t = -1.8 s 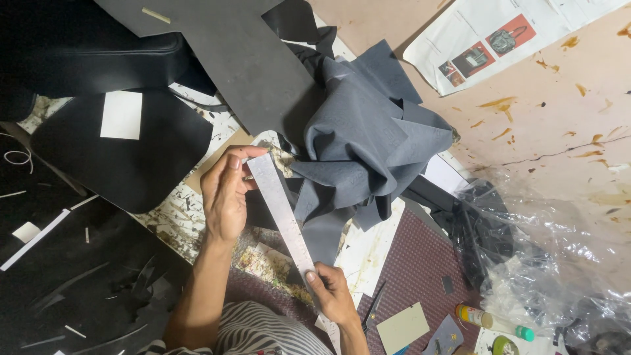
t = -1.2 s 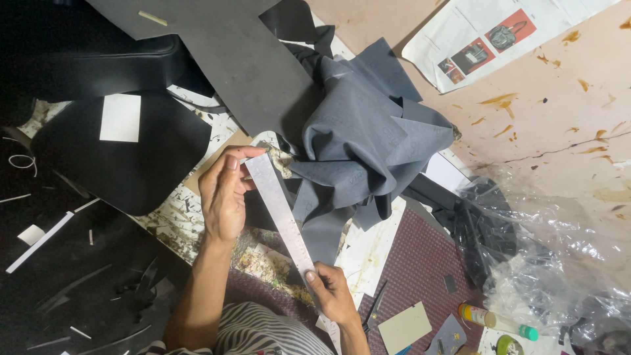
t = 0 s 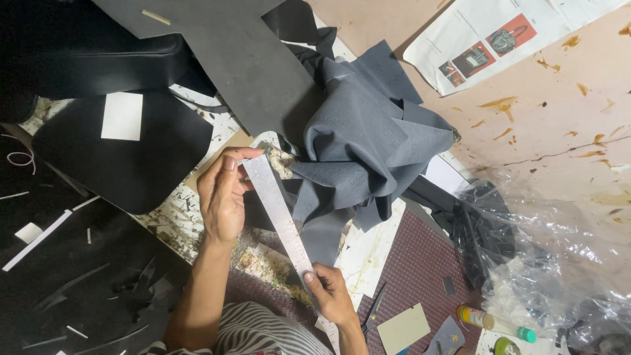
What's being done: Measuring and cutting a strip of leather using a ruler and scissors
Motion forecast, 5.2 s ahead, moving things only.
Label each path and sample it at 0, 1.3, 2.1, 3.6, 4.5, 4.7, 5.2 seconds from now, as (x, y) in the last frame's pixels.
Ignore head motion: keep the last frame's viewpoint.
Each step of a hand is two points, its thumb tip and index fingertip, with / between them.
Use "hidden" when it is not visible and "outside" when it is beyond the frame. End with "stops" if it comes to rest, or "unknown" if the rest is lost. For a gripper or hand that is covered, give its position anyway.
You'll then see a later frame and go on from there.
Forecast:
steel ruler: (292, 243) (293, 242) (293, 242) (289, 245) (291, 242) (294, 243) (350, 241)
black leather strip: (254, 208) (256, 208) (256, 208) (251, 211) (258, 211) (262, 212) (261, 156)
left hand: (227, 161)/(259, 157) (230, 160)/(261, 156) (228, 161)/(260, 157) (223, 164)/(252, 159) (228, 161)/(255, 156) (234, 158)/(256, 148) (236, 125)/(211, 104)
right hand: (306, 273)/(313, 291) (308, 273)/(315, 291) (307, 273)/(314, 290) (305, 275)/(313, 292) (307, 276)/(314, 293) (308, 278)/(312, 294) (357, 291)/(358, 311)

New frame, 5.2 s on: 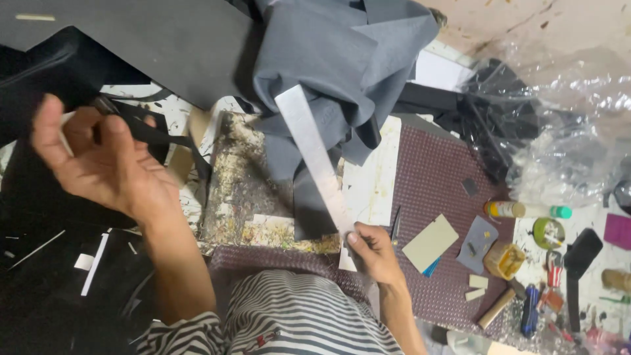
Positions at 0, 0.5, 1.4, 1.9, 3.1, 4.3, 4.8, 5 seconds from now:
steel ruler: (329, 187) (374, 219) (346, 253) (335, 264) (349, 252) (354, 244) (338, 256) (335, 251)
black leather strip: (168, 140) (208, 116) (224, 122) stops
crumpled dark grey leather sheet: (330, 84) (330, 84) (319, 142) (319, 152) (305, 149) (311, 154) (296, 150) (296, 147)
left hand: (111, 118)/(55, 106) (277, 40)/(268, 36) (325, 221)/(328, 191) (305, 183)/(305, 177) (302, 169)/(301, 152) (301, 201)/(309, 177) (298, 187)/(294, 163) (297, 188)/(294, 162)
right hand: (349, 235)/(358, 252) (378, 251)/(378, 269) (351, 280)/(350, 293) (341, 290)/(343, 309) (359, 278)/(364, 295) (366, 266)/(369, 285) (350, 275)/(357, 297) (346, 269)/(355, 290)

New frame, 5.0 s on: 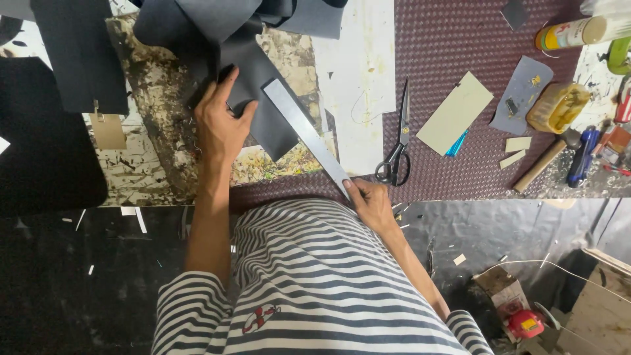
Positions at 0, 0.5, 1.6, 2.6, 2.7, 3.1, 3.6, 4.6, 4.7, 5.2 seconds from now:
steel ruler: (330, 165) (333, 161) (344, 174) (346, 175) (346, 174) (347, 175) (350, 180) (345, 177) stops
left hand: (256, 102)/(234, 67) (282, 106)/(276, 90) (309, 130)/(293, 112) stops
right hand: (347, 182)/(362, 201) (349, 177)/(361, 198) (360, 195)/(372, 214) (361, 195)/(374, 215) (362, 195)/(374, 215) (363, 195)/(374, 214) (419, 155)/(397, 167) (325, 92)/(320, 91) stops

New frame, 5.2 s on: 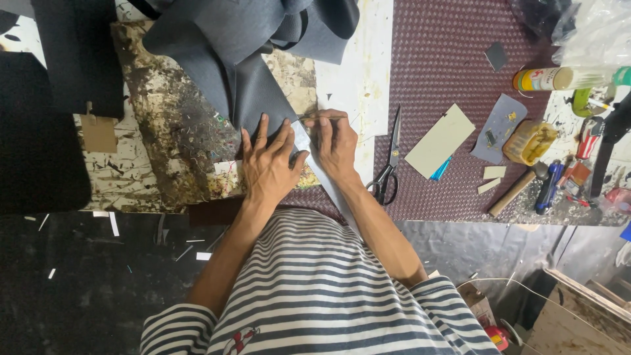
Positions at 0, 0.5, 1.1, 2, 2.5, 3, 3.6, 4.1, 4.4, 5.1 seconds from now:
steel ruler: (338, 198) (337, 197) (339, 198) (345, 195) (353, 186) (353, 184) (331, 193) (333, 194) (341, 200) (343, 200)
crumpled dark grey leather sheet: (243, 57) (243, 57) (243, 57) (243, 57) (248, 62) (252, 68) (245, 67) stops
left hand: (307, 153)/(293, 133) (308, 153)/(293, 132) (310, 152)/(294, 133) (297, 155)/(279, 117) (279, 137)/(246, 105) (265, 132)/(245, 100) (297, 146)/(285, 125) (301, 152)/(284, 123) (314, 163)/(296, 133) (296, 147)/(285, 129)
right hand: (323, 118)/(317, 116) (324, 118)/(317, 116) (357, 191)/(352, 187) (354, 210)/(354, 220) (359, 201)/(359, 212) (366, 196)/(365, 211) (339, 198)/(344, 213) (342, 199)/(347, 213) (350, 208)/(355, 222) (352, 207)/(355, 221)

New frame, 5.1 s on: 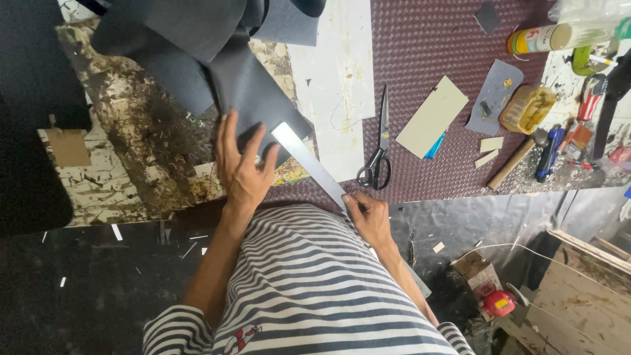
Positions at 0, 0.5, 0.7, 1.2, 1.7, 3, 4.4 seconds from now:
steel ruler: (334, 191) (358, 166) (337, 171) (302, 171) (310, 171) stops
left hand: (277, 142)/(263, 124) (257, 149)/(230, 115) (199, 151)/(181, 112) (199, 157)/(194, 150) (228, 169)/(221, 162) (236, 178)/(228, 167) (234, 178)/(234, 169)
right hand: (344, 198)/(349, 211) (368, 174)/(372, 190) (345, 173)/(359, 186) (313, 171)/(330, 174) (319, 171)/(335, 175) stops

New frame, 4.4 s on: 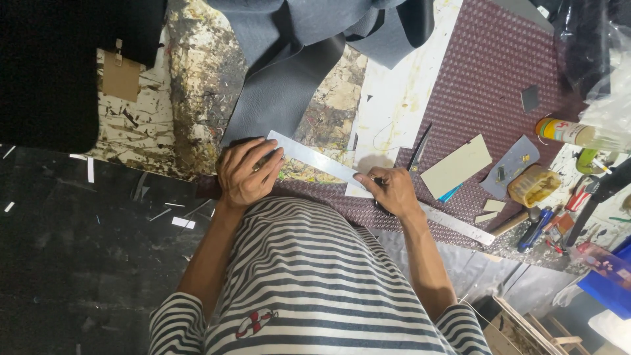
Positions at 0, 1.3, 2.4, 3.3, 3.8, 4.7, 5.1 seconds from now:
steel ruler: (352, 177) (353, 177) (365, 186) (364, 185) (357, 181) (370, 191) (370, 189)
thin marking awl: hidden hidden (287, 129) (284, 127) (370, 143) (283, 132) (283, 130)
right hand: (357, 178)/(369, 187) (358, 177)/(369, 186) (290, 131)/(287, 128) (289, 127)/(286, 127) (373, 151)/(364, 145) (290, 134)/(283, 129) (289, 131)/(284, 127)

